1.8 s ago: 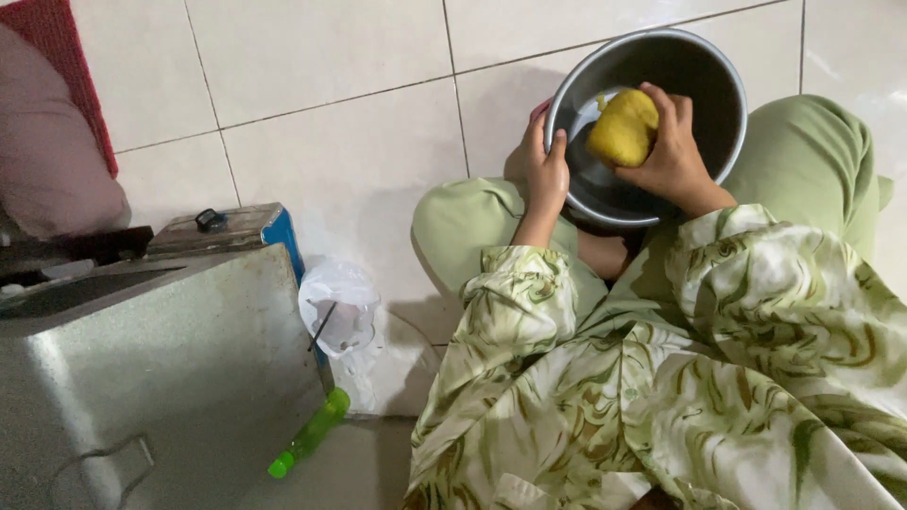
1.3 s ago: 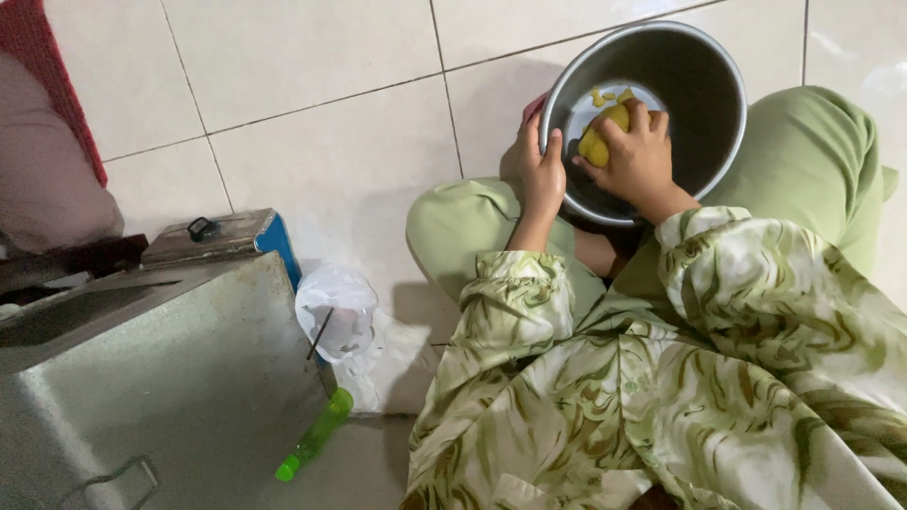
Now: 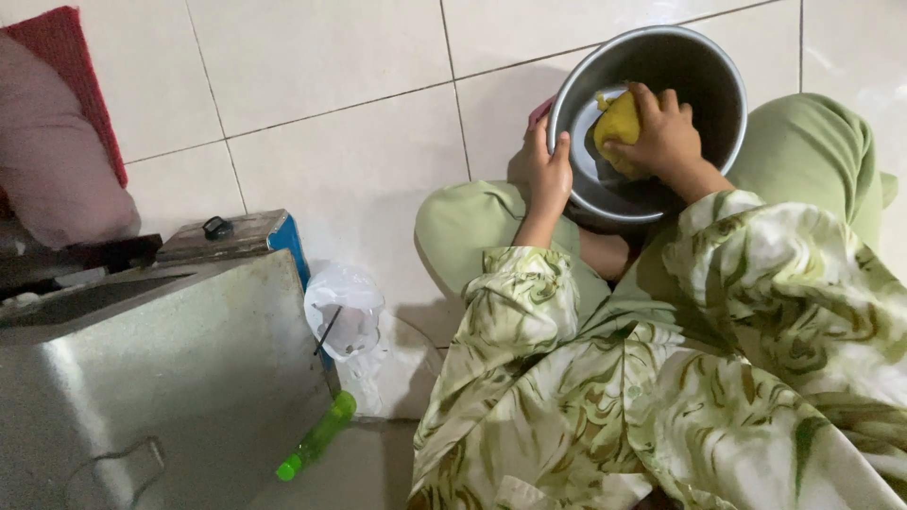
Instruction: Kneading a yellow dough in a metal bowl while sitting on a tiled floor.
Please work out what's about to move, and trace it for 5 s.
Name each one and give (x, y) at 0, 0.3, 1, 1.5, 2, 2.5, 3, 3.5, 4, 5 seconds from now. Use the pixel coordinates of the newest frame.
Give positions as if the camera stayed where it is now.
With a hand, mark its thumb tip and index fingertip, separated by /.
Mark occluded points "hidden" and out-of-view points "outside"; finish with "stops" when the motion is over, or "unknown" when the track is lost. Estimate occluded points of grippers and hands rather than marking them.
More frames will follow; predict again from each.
yellow dough: (624, 132) (630, 127) (635, 148) (641, 147) (630, 145) (626, 140) (652, 120) (640, 133) (638, 144) (651, 135)
round metal bowl: (648, 126) (645, 144) (638, 141) (640, 142) (637, 143) (637, 140) (634, 140) (631, 140) (629, 130) (625, 135)
left hand: (563, 135)/(553, 115) (563, 157)/(545, 119) (644, 190)/(650, 107) (656, 174)/(644, 114) (635, 168)/(664, 131) (634, 177)/(642, 115) (657, 153)/(649, 111) (629, 163)/(645, 97) (616, 172)/(643, 111) (629, 153)/(665, 103)
right hand: (611, 145)/(633, 83) (626, 172)/(613, 129) (704, 97)/(705, 78) (704, 96)/(708, 76) (705, 97)/(710, 77) (703, 97)/(706, 72) (700, 94)/(703, 76) (703, 98)/(700, 77) (702, 97)/(704, 66) (698, 101)/(698, 72)

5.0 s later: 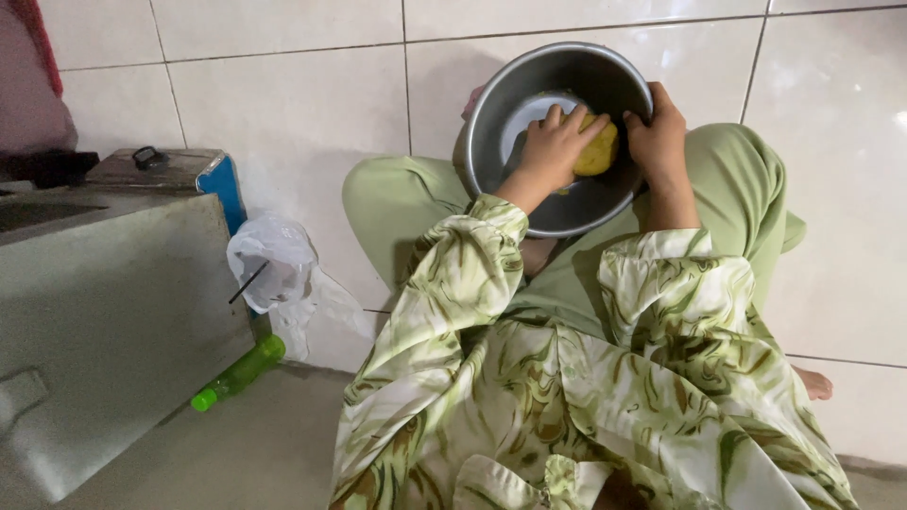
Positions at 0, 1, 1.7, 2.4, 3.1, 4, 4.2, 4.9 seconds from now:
yellow dough: (588, 144) (568, 136) (551, 147) (580, 110) (552, 151) (555, 166) (568, 126) (565, 169)
round metal bowl: (560, 140) (561, 145) (557, 149) (560, 146) (551, 160) (561, 152) (560, 147) (563, 144)
left hand: (567, 158)/(605, 114) (551, 161)/(569, 106) (534, 183)/(551, 112) (582, 147)/(570, 121) (519, 190)/(547, 144) (538, 180)/(572, 148) (554, 155)/(581, 101) (545, 184)/(585, 156)
right hand: (634, 119)/(639, 89) (634, 120)/(637, 89) (633, 124)/(636, 91) (636, 123)/(639, 91) (623, 134)/(620, 104) (635, 124)/(637, 93) (636, 124)/(639, 89) (642, 122)/(646, 89)

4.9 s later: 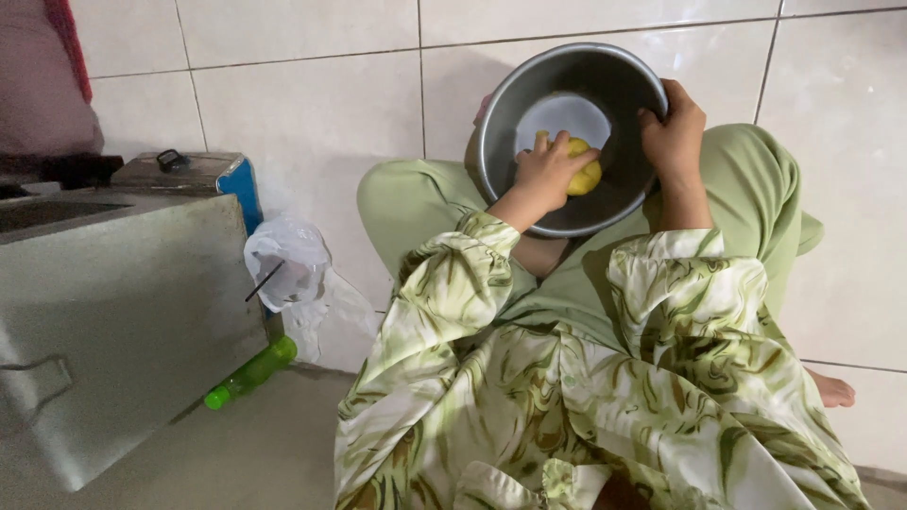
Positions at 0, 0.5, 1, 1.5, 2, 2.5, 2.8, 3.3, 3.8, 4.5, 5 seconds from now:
yellow dough: (574, 166) (583, 122) (569, 118) (572, 112) (579, 129) (579, 123) (579, 150) (543, 151) (537, 122) (535, 169) (543, 129)
round metal bowl: (572, 140) (570, 131) (570, 134) (571, 131) (571, 131) (572, 133) (568, 137) (562, 136) (558, 138) (558, 151) (560, 147)
left hand: (554, 182)/(594, 152) (566, 149)/(600, 97) (573, 153)/(544, 116) (575, 132)/(581, 88) (562, 173)/(565, 134) (596, 142)/(614, 93) (572, 188)/(607, 130) (491, 100)/(494, 64) (491, 108)/(491, 70) (493, 123)/(493, 86) (485, 125)/(483, 85)
right hand: (651, 117)/(655, 84) (649, 118)/(654, 88) (647, 118)/(654, 87) (648, 116)/(652, 86) (649, 114)/(655, 84) (649, 115)/(654, 84) (644, 116)/(657, 75) (532, 183)/(513, 130) (517, 133)/(540, 79) (522, 197)/(514, 146) (534, 141)/(561, 93)

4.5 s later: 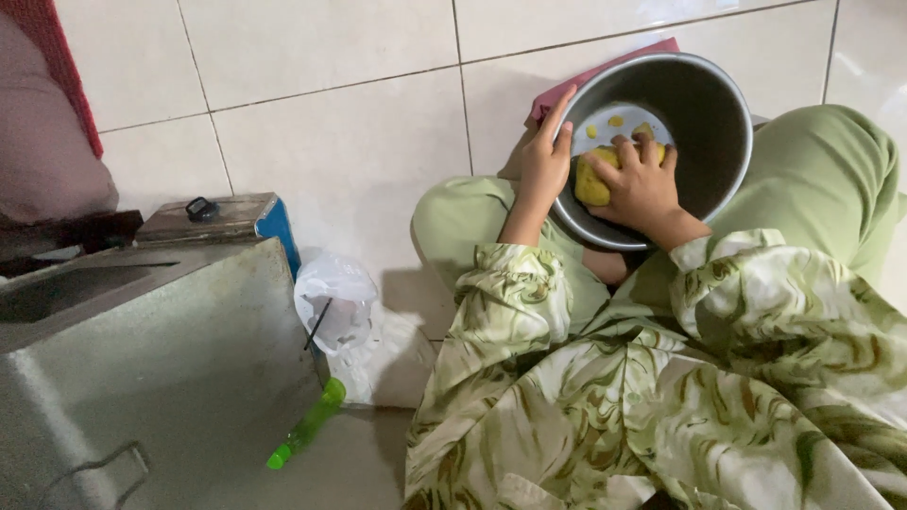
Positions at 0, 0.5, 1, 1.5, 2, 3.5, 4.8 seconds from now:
yellow dough: (611, 173) (629, 131) (636, 161) (639, 153) (629, 148) (642, 130) (617, 120)
round metal bowl: (649, 152) (652, 147) (657, 150) (654, 153) (650, 157) (659, 151) (668, 140)
left hand: (571, 130)/(571, 91) (562, 134)/(563, 92) (573, 124)/(577, 83) (568, 132)/(570, 88) (567, 132)/(574, 93) (570, 124)/(574, 82) (578, 124)/(591, 96)
right hand: (595, 204)/(587, 152) (618, 144)/(650, 90) (616, 193)/(624, 149) (630, 160)/(638, 106) (613, 183)/(617, 131) (630, 158)/(641, 113) (618, 151)/(616, 91)

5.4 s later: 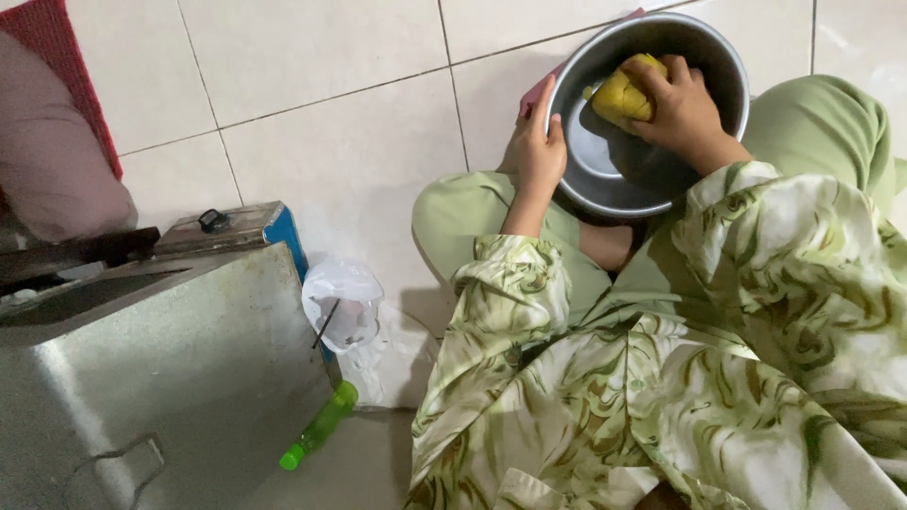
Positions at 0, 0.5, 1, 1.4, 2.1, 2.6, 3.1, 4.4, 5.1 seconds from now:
yellow dough: (628, 92) (618, 147) (611, 122) (614, 119) (612, 128) (601, 117) (612, 123) (602, 149) (628, 92)
left hand: (555, 123)/(551, 82) (556, 120)/(548, 83) (553, 127)/(547, 84) (554, 124)/(550, 81) (553, 126)/(545, 84) (553, 123)/(548, 81) (553, 123)/(547, 81) (555, 123)/(549, 80) (543, 134)/(535, 90)
right hand: (638, 120)/(629, 65) (629, 180)/(620, 118) (614, 138)/(631, 85) (609, 143)/(611, 85) (623, 158)/(627, 90) (582, 133)/(596, 103) (617, 163)/(620, 90) (608, 174)/(580, 131) (620, 110)/(632, 41)

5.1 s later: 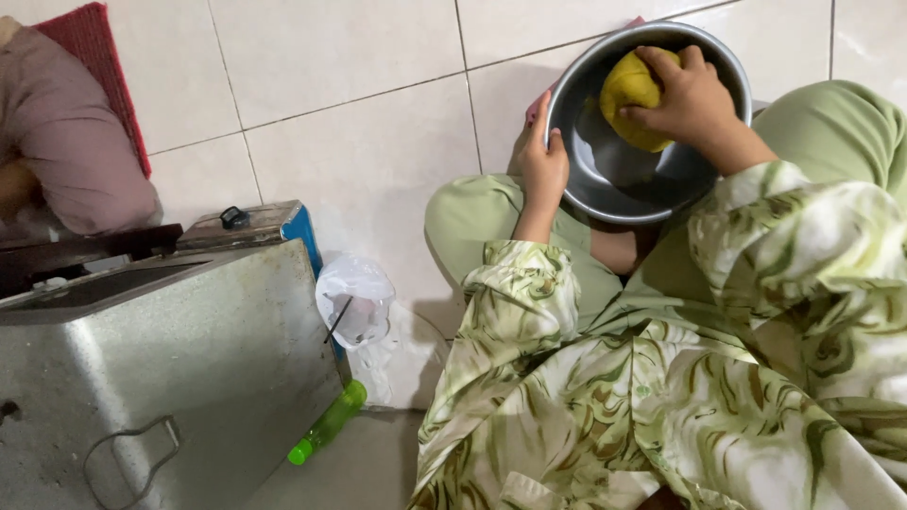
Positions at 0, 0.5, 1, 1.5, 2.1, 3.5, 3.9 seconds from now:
yellow dough: (639, 99) (643, 132) (632, 133) (623, 145) (621, 146) (628, 144) (629, 143)
round metal bowl: (648, 123) (649, 126) (639, 132) (634, 139) stops
left hand: (555, 139)/(547, 96) (634, 143)/(655, 104) (621, 163)/(670, 124) (626, 178)/(641, 126) (597, 186)/(624, 120) (625, 177)/(649, 114) (629, 171)/(641, 125)
right hand: (631, 117)/(643, 49) (737, 84)/(755, 49) (697, 96)/(717, 57) (694, 100)/(708, 62) (690, 97)/(707, 60) stops

